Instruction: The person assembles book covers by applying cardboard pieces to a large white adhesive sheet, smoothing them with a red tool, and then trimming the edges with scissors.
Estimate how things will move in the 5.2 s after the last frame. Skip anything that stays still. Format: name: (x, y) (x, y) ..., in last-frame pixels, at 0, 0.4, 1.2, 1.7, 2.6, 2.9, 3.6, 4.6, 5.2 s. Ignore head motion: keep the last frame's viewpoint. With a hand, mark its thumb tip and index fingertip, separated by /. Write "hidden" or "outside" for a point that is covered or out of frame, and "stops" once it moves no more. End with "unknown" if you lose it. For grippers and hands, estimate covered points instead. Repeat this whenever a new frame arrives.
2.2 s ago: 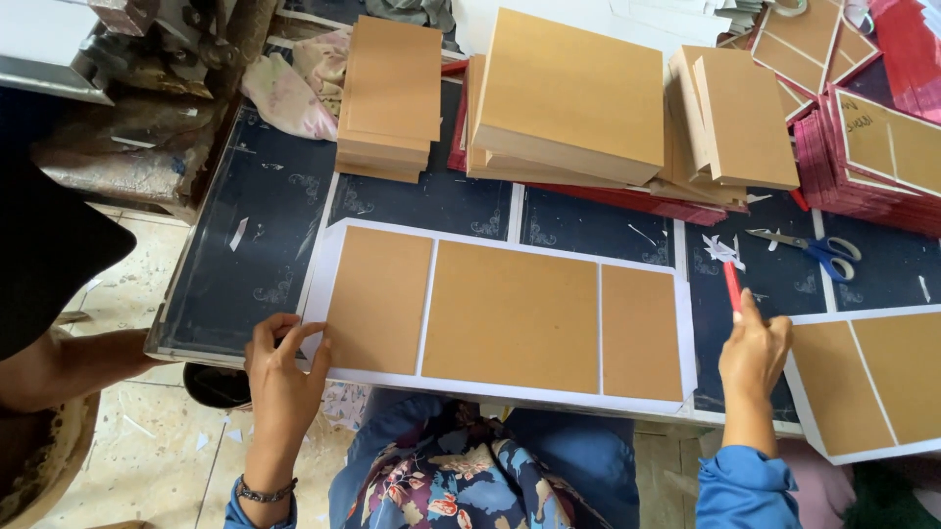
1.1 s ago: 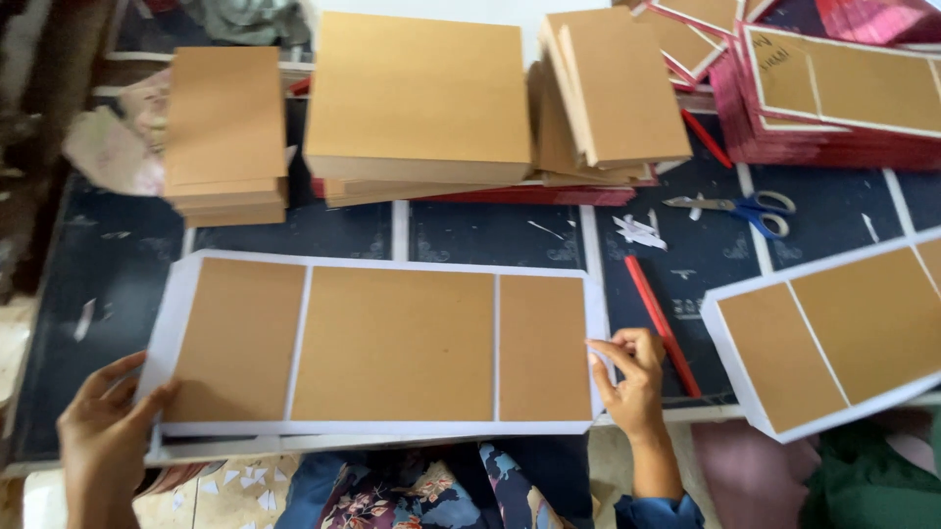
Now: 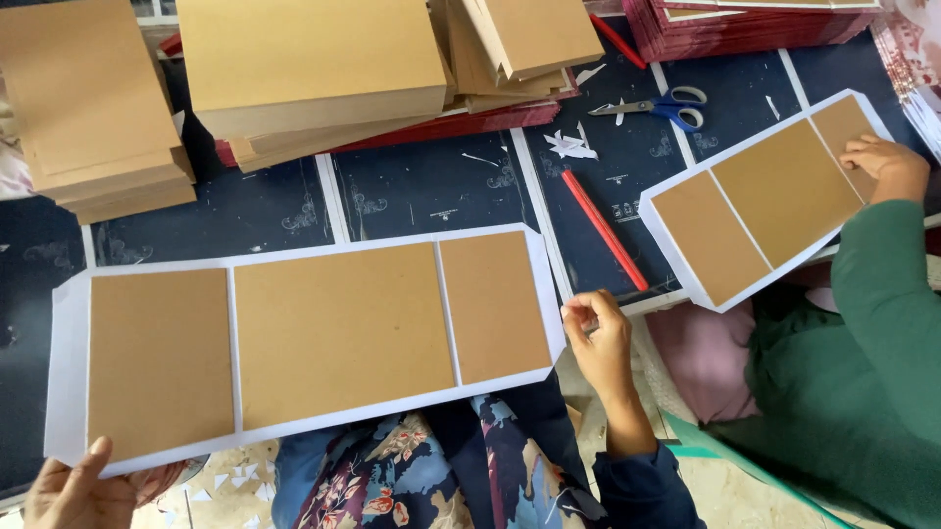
white cover with three cardboard panels: (338, 335) (340, 323) (264, 332) (237, 348) (274, 343) (276, 342) (272, 343) (330, 323) (384, 302)
blue-handled scissors: (656, 107) (656, 107) (656, 107) (632, 105) (580, 326) (567, 313) (564, 316) (571, 300) (613, 201)
left hand: (106, 440)/(100, 434) (118, 448)/(124, 442) (440, 380)/(452, 378) (429, 389)/(436, 380) (435, 408)/(439, 426) (434, 412)/(445, 428) (433, 417)/(444, 427) (483, 405)/(493, 392) (151, 438)/(157, 421)
right hand: (566, 309)/(569, 307) (553, 340)/(582, 321) (676, 164)/(661, 153) (661, 119)/(663, 106) (604, 349)/(593, 361) (595, 332)/(584, 347) (598, 345)/(592, 348) (567, 342)/(581, 332) (604, 254)/(624, 230)

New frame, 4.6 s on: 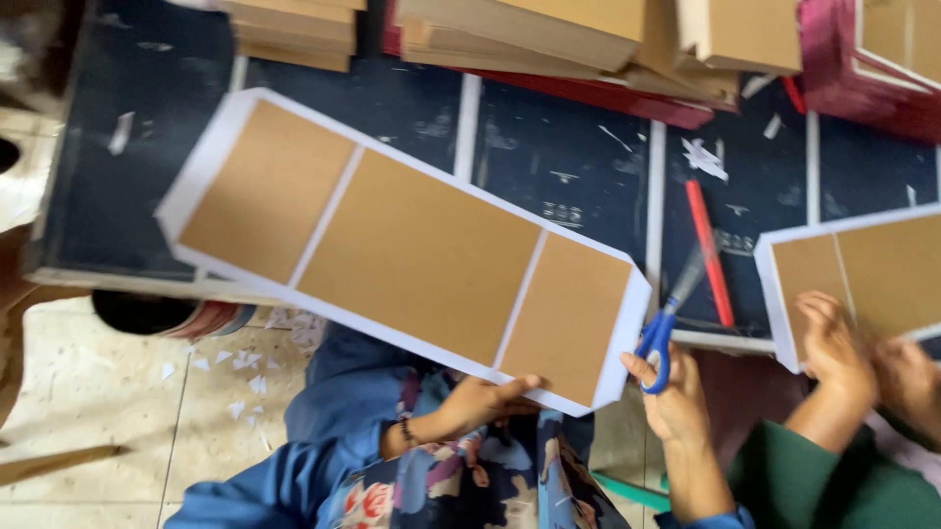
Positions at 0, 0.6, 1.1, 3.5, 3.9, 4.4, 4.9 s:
white cover with three cardboard panels: (416, 254) (479, 252) (505, 217) hidden (476, 211) (493, 204) (477, 194)
blue-handled scissors: (666, 316) (735, 241) (604, 309) (696, 341) (692, 364) (620, 409) (623, 370)
white triangular paper scrap: hidden hidden hidden hidden (303, 246) (283, 237) (268, 240)
left hand: (535, 381)/(542, 375) (248, 289)/(254, 277) (299, 326)/(304, 322) unknown
right hand: (628, 357)/(646, 352) (687, 290)/(717, 275) (609, 341)/(609, 322) (670, 367)/(640, 351) (657, 379)/(639, 371) (591, 438)/(570, 430) (598, 392)/(575, 386)

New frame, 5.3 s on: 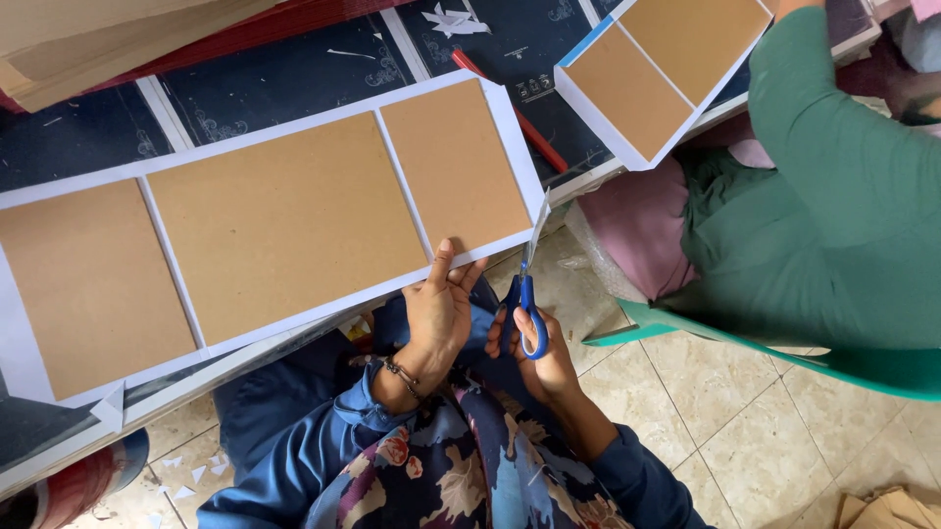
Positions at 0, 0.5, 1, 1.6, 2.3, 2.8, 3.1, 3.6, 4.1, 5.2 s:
white cover with three cardboard panels: (285, 226) (287, 225) (276, 232) (235, 230) (322, 248) (418, 103) outside outside stops
white triangular paper scrap: hidden hidden hidden hidden hidden outside outside outside outside (22, 319)
white triangular paper scrap: (109, 410) (113, 408) (111, 419) (87, 436) (141, 447) (207, 343) (353, 225) (530, 83) (530, 83) (484, 33)
left hand: (446, 249)/(442, 249) (449, 246)/(449, 252) (445, 250)/(440, 246) (422, 238)/(415, 225) (114, 438)/(91, 401) (196, 302)/(158, 259) outside (384, 261)/(384, 264) (95, 352)/(72, 340) (63, 320)/(52, 327)
right hand: (517, 308)/(497, 317) (507, 305)/(494, 318) (505, 294)/(497, 309) (546, 134)/(527, 125) (533, 210)/(540, 181) (716, 99)/(746, 95) outside (510, 171)/(506, 177) (489, 183)/(486, 177) (499, 46)/(486, 48)

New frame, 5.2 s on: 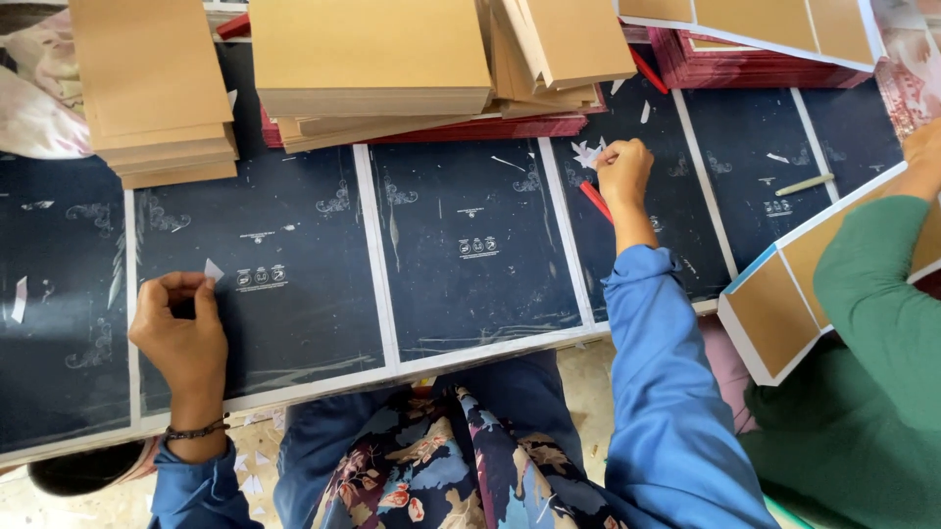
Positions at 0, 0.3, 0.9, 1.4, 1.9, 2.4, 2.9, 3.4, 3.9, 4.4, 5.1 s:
red smoothing stick: (600, 204) (600, 204) (600, 204) (600, 204) (625, 266) (632, 270) (628, 267) (628, 266) (641, 247) stops
printed cover sheet with white back: hidden hidden hidden hidden hidden hidden hidden (123, 248) (138, 301) (126, 280) (224, 305)
white triangular paper scrap: (213, 272) (339, 271) (598, 159) (602, 147) stops
left hand: (205, 280)/(197, 283) (334, 282)/(327, 274) (349, 337)/(351, 323) (346, 334)/(350, 324) (338, 342)/(338, 333) (198, 342)/(202, 336) (180, 336)/(190, 326) (120, 344)/(136, 355) (11, 381)/(64, 328) (54, 343)/(25, 310) (278, 174)/(286, 120)
right hand: (608, 162)/(597, 161) (574, 177)/(574, 173) (596, 165)/(608, 160) (622, 157)/(620, 151) (612, 257)/(618, 249) (617, 269)/(601, 254) (602, 259)/(591, 255) (593, 264)/(590, 253) (535, 248)/(535, 235) (286, 295)/(272, 285) (406, 292)/(395, 254)

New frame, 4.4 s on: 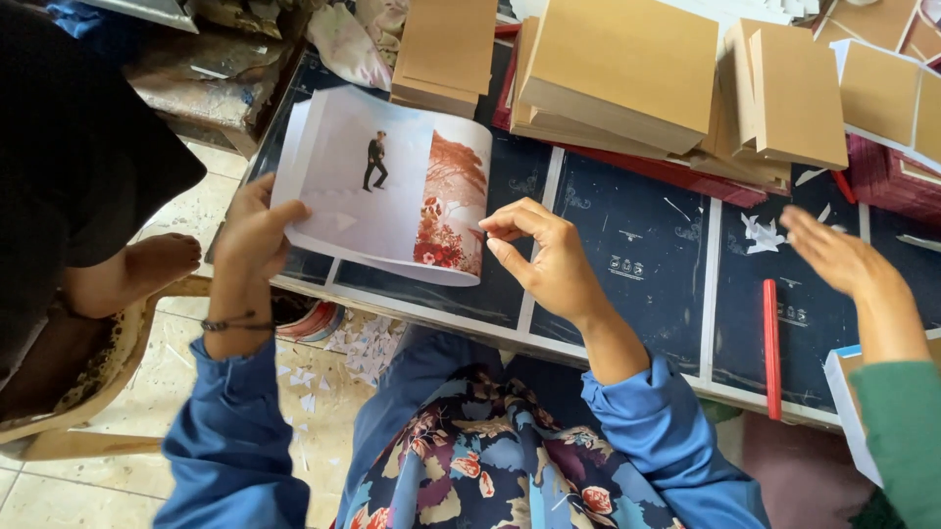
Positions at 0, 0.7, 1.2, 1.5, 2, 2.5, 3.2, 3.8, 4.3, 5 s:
printed cover sheet with white back: (385, 187) (522, 214) (580, 220) (593, 223) (591, 225) (575, 232) (627, 177) stops
small cardboard panel: (800, 96) (800, 96) (800, 96) (800, 96) (800, 96) (800, 96) (791, 98) (799, 126) (683, 260) (661, 267)
left hand: (312, 213)/(306, 183) (547, 147)/(563, 111) (627, 313)/(606, 276) (598, 298)/(606, 276) (347, 222)/(363, 206) (337, 250)/(355, 231) (297, 235)/(301, 220) (388, 220)/(399, 205) (621, 300)/(619, 271) (591, 317)/(599, 288)
right hand: (491, 242)/(484, 230) (605, 272)/(606, 239) (618, 278)/(615, 276) (604, 295)/(608, 284) (722, 334)/(725, 319) (716, 344)/(712, 324) (787, 111)/(844, 117) (828, 129)/(868, 123) (692, 320)/(726, 301) (666, 319)/(695, 299)

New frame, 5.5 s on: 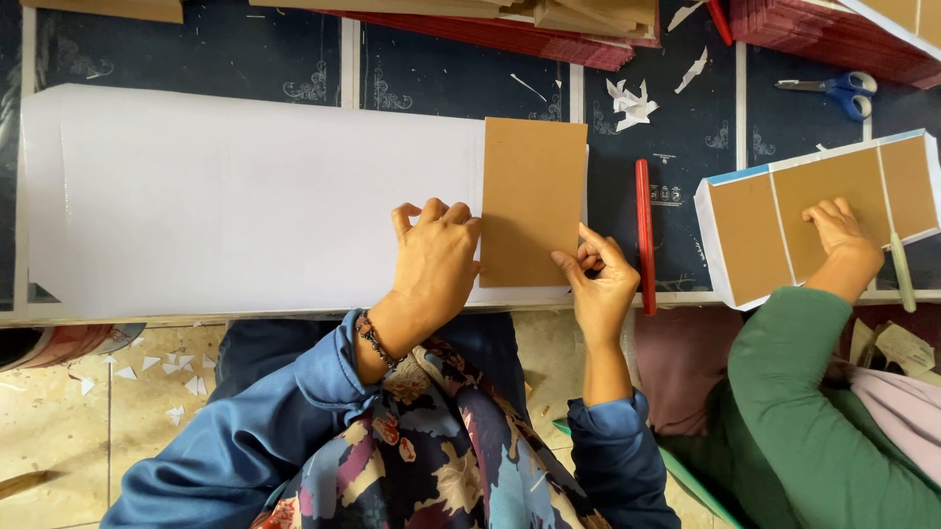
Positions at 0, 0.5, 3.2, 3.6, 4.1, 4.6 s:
small cardboard panel: (532, 203) (527, 204) (520, 270) stops
right hand: (553, 253)/(580, 227) (548, 255)/(577, 226) (669, 207)/(603, 177) (539, 238)/(562, 202) (516, 270)/(542, 219) (511, 271)/(537, 222)

